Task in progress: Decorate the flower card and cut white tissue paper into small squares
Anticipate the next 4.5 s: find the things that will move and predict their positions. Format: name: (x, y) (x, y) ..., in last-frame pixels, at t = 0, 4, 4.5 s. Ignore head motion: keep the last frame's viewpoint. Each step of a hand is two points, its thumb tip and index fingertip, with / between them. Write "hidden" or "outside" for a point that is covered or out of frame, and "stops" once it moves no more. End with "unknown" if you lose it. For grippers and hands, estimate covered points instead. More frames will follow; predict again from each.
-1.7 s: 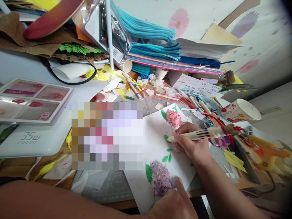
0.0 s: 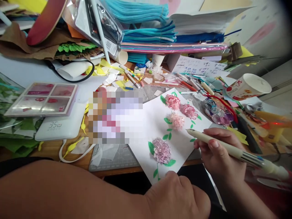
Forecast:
left hand: (209, 206)/(189, 197) (94, 144)/(101, 133) (96, 146)/(101, 135)

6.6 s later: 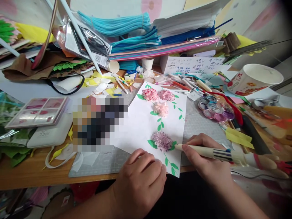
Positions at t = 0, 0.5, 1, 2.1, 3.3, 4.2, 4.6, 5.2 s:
cream multicolor pen: (219, 155) (220, 152) (222, 156) (220, 164) (192, 160) (189, 153) (190, 153) (186, 151)
left hand: (163, 174)/(168, 169) (163, 173)/(167, 171) (162, 172)/(164, 176) (161, 178)/(162, 181) (161, 182)/(155, 188) (160, 182)/(156, 187) (160, 183)/(156, 189) (159, 182)/(155, 190)
right hand: (183, 144)/(189, 151) (184, 143)/(190, 149) (184, 147)/(190, 153) (179, 156)/(184, 159) (160, 151)/(166, 153) (157, 145)/(163, 147) (160, 145)/(165, 149) (157, 143)/(162, 146)

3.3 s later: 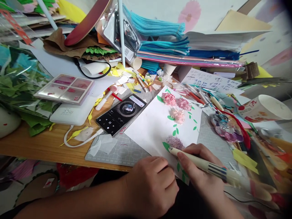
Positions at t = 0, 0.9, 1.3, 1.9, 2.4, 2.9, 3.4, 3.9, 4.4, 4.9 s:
cream multicolor pen: (214, 170) (211, 163) (211, 163) (207, 160) (207, 156) (248, 186) (242, 203) (240, 196) (250, 188) (251, 183)
left hand: (175, 184)/(168, 189) (173, 184)/(169, 188) (173, 185)/(168, 190) (172, 183)/(167, 190) (173, 183)/(168, 189) (174, 181)/(171, 185) (174, 179)/(171, 186) (174, 180)/(171, 186) (174, 178)/(175, 180) (177, 174)/(176, 178)
right hand: (178, 154)/(182, 157) (176, 148)/(179, 151) (177, 149)/(181, 154) (175, 146)/(179, 150) (176, 146)/(179, 151) (197, 163)/(203, 164) (189, 171)/(197, 179) (189, 169)/(198, 177) (198, 171)/(205, 176) (203, 170)/(210, 177)

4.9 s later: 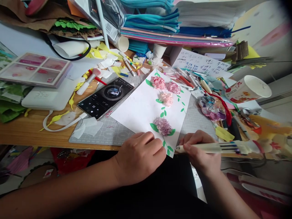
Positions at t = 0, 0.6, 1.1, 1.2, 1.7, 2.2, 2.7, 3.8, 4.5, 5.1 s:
white card with paper flowers: (157, 109) (157, 109) (157, 109) (157, 109) (157, 109) (157, 109) (157, 109) (157, 109) (161, 107) (175, 131)
cream multicolor pen: (221, 148) (216, 149) (214, 147) (215, 147) (216, 157) (218, 162) (218, 160) (202, 138) (203, 127) (226, 141)
left hand: (161, 149)/(160, 152) (163, 152)/(164, 150) (163, 151)/(162, 152) (163, 151)/(161, 153) (163, 152)/(162, 152) (162, 152)/(161, 154) (161, 152)/(160, 155) (132, 132)/(141, 125) (137, 135)/(142, 123) (152, 165)/(159, 140)
right hand: (184, 143)/(190, 148) (178, 144)/(184, 149) (176, 143)/(182, 147) (177, 143)/(182, 146) (177, 147)/(183, 152) (177, 150)/(182, 155) (176, 148)/(183, 154) (190, 124)/(189, 115) (190, 113)/(196, 106) (205, 135)/(203, 123)

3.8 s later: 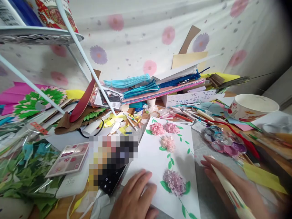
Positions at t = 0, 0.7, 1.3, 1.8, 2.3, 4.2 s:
white card with paper flowers: (166, 159) (168, 158) (195, 186) (196, 187) (193, 179) (193, 179)
cream multicolor pen: (232, 195) (222, 180) (265, 198) (264, 198) (184, 173) outside
left hand: (147, 202)/(153, 191) (153, 206)/(154, 188) outside/(177, 211) outside/(180, 202) outside/(177, 203) outside/(167, 215)
right hand: (207, 174)/(202, 160) (198, 162)/(202, 150) (233, 189)/(222, 171) (230, 181)/(224, 164) (158, 166)/(166, 171) outside

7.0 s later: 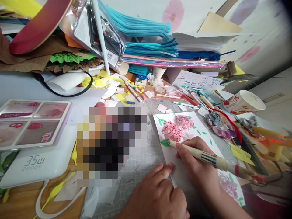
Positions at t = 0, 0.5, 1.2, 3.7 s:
white card with paper flowers: (192, 153) (192, 153) (192, 153) (206, 146)
cream multicolor pen: (208, 158) (210, 160) hidden outside
left hand: (189, 200)/(172, 203) (182, 202)/(173, 205) unknown

